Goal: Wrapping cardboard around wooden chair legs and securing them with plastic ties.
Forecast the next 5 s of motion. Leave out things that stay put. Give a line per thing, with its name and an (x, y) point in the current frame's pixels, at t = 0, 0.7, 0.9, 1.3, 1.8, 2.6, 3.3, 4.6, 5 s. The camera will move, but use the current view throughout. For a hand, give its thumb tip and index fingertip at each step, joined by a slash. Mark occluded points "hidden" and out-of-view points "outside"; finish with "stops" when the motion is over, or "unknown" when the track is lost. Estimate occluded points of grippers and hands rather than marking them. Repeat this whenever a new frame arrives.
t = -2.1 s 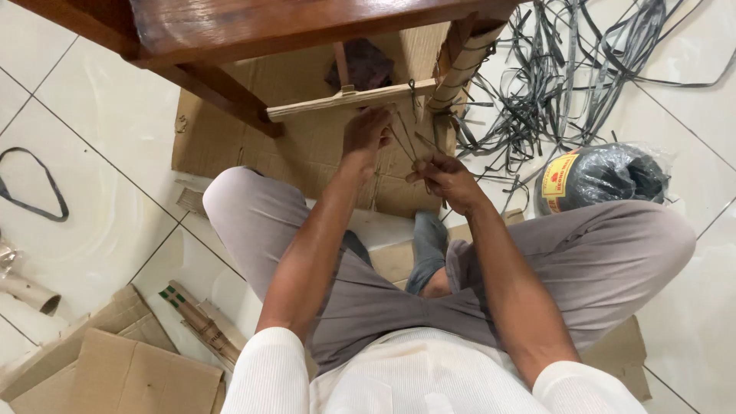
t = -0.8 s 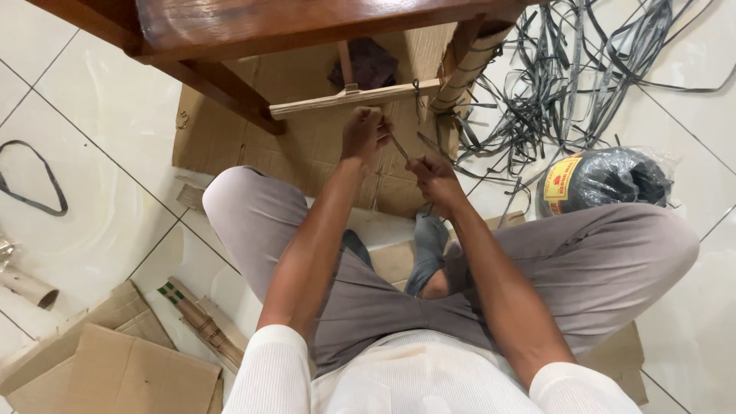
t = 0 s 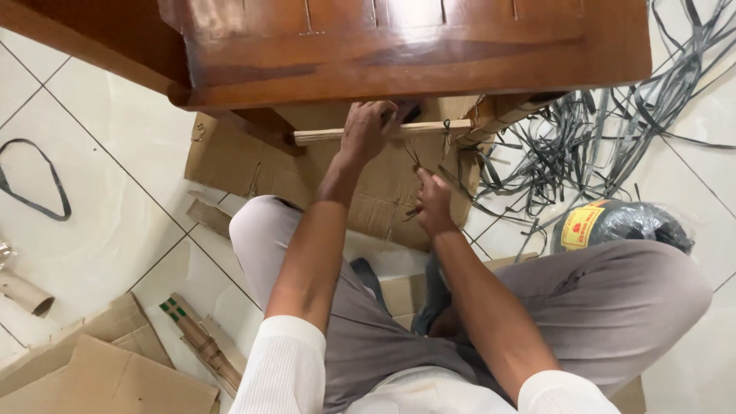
dark plastic tie: (413, 158) (404, 179) (405, 180) (399, 147) (401, 153) (404, 151) (415, 140) (424, 142) (423, 143)
left hand: (394, 118)/(394, 109) (405, 125)/(399, 123) (404, 130)/(397, 125) (401, 119)/(396, 116) (396, 122)/(385, 125) (402, 138)/(414, 118) (403, 131)/(402, 120) (405, 125)/(408, 112) (417, 151)/(426, 132)
right hand: (421, 170)/(424, 179) (408, 150)/(410, 150) (406, 148)/(408, 151) (409, 147)/(399, 144) (403, 160)/(402, 166) (417, 163)/(410, 155) (417, 154)/(415, 152) (439, 149)/(437, 149) (444, 146)/(442, 147)

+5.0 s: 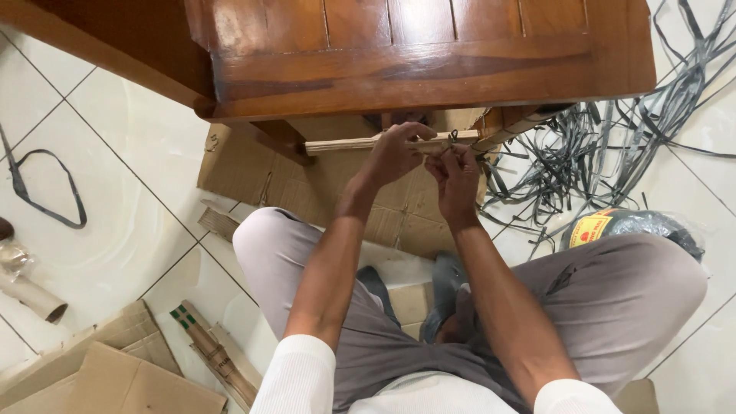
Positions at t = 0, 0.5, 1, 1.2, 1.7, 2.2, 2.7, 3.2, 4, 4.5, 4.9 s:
dark plastic tie: (428, 146) (422, 142) (422, 141) (421, 141) (423, 141) (426, 143) (434, 138) (430, 140) (419, 131) (417, 137) (402, 155)
left hand: (422, 153)/(431, 135) (428, 153)/(432, 146) (426, 152)/(428, 146) (425, 153)/(427, 148) (427, 151)/(427, 148) (426, 153)/(428, 148) (429, 155)/(432, 136) (415, 131)/(428, 118) (403, 132)/(416, 117) (406, 129)/(403, 125) (405, 137)/(401, 130)
right hand: (448, 149)/(446, 149) (453, 144)/(451, 145) (454, 147)/(453, 145) (460, 145)/(450, 144) (442, 150)/(443, 138) (446, 147)/(444, 140) (452, 144)/(450, 137) (443, 139)/(436, 143) (421, 136)/(415, 138) (424, 143)/(422, 146) (408, 165)/(407, 167)

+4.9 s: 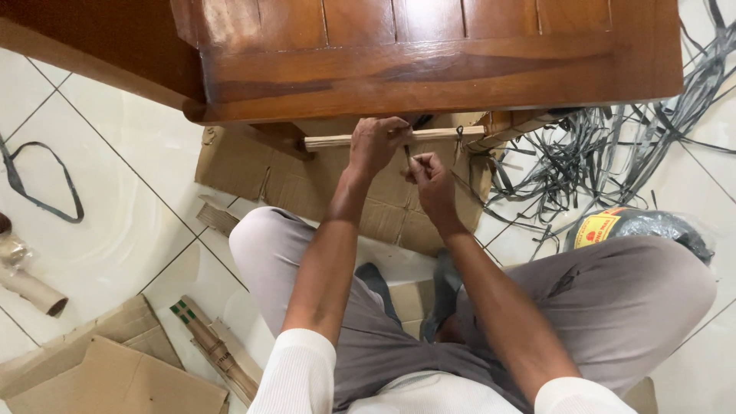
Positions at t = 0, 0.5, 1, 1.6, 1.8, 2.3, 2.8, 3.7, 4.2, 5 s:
dark plastic tie: (407, 151) (412, 129) (417, 125) (422, 129) (420, 128) (419, 132) (421, 125) (417, 131) (410, 130) (418, 131)
right hand: (413, 161)/(411, 163) (415, 135)/(418, 129) (420, 120)/(425, 120) (419, 142)/(423, 133) (420, 139)/(423, 134) (420, 144)/(422, 141) (425, 144)/(431, 144) (425, 130)/(431, 131) (416, 141)/(416, 132) (423, 131)/(420, 138)

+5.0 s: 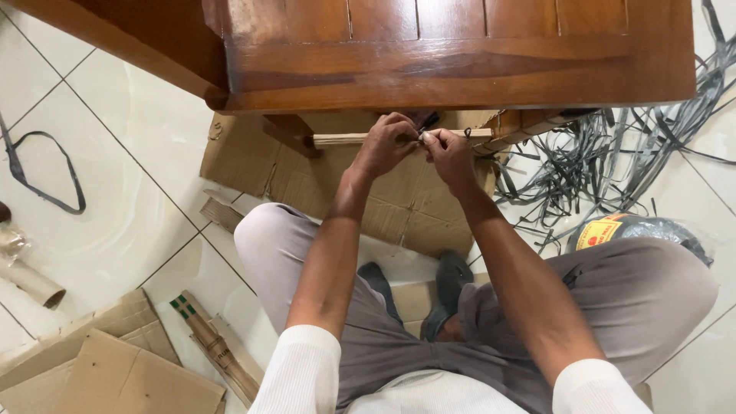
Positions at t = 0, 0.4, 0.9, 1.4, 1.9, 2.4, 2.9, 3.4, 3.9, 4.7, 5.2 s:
left hand: (415, 145)/(414, 137) (410, 128)/(407, 123) (400, 118)/(397, 111) (405, 120)/(401, 114) (413, 127)/(410, 125) (413, 122)/(409, 119) (413, 135)/(413, 127) stops
right hand: (426, 134)/(423, 141) (421, 136)/(418, 138) (418, 149)/(418, 153) (421, 153)/(417, 156) (425, 137)/(418, 131) (419, 136)/(417, 134) (421, 134)/(423, 134) (419, 131)/(425, 134) (417, 138)/(419, 134) (419, 139)/(416, 139) (419, 141)/(412, 139)

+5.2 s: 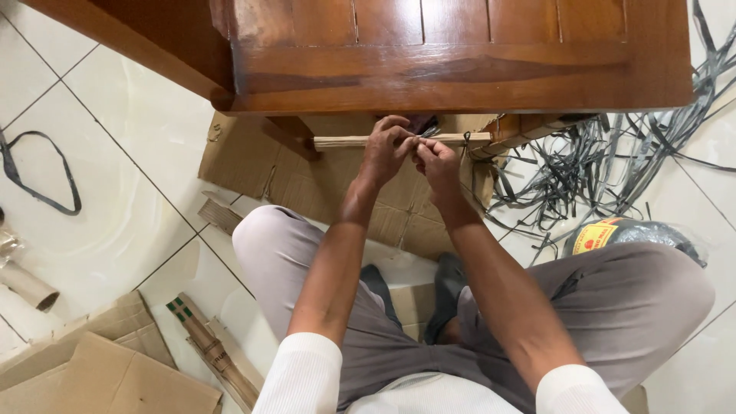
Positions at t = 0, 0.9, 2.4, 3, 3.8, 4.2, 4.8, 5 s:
dark plastic tie: (422, 133) (417, 141) (402, 149) stops
dark plastic tie: hidden hidden hidden hidden (531, 196) (539, 210) (431, 203) (427, 214)
left hand: (415, 138)/(413, 136) (408, 130)/(404, 132) (453, 184)/(459, 157) (434, 245)/(438, 235) (433, 243)/(436, 233) (435, 242)/(438, 232) (434, 198)/(437, 207) (433, 186)/(440, 196)
right hand: (420, 144)/(413, 142) (418, 147)/(418, 150) (464, 207)/(462, 211) (529, 209)/(528, 203) (532, 195)/(533, 192) (554, 199)/(559, 200) (427, 236)/(424, 227) (427, 238)/(428, 230)

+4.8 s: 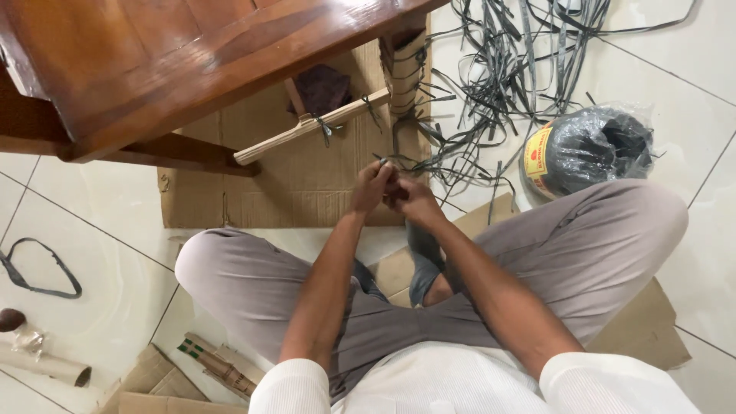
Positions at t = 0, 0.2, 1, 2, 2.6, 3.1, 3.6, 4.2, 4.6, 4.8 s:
dark plastic tie: (388, 168) (386, 180) (403, 160) (323, 183) (305, 178) (308, 163) (320, 166) (308, 151) (307, 146) (314, 155)
left hand: (388, 163)/(396, 170) (379, 152)/(391, 159) (406, 177)/(410, 166) (251, 198)/(254, 197) (202, 176)/(199, 174) (257, 148)/(259, 145) (293, 137)/(292, 125) (294, 124)/(285, 126) (302, 144)/(300, 137) (304, 146)/(301, 139)
right hand: (394, 201)/(388, 194) (396, 203)/(396, 195) (412, 157)/(406, 161) (343, 180)/(340, 177) (320, 176)/(318, 177) (325, 158)/(321, 159) (321, 153)/(320, 153) (313, 160)/(315, 167) (304, 127)/(306, 111) (306, 123)/(308, 109)

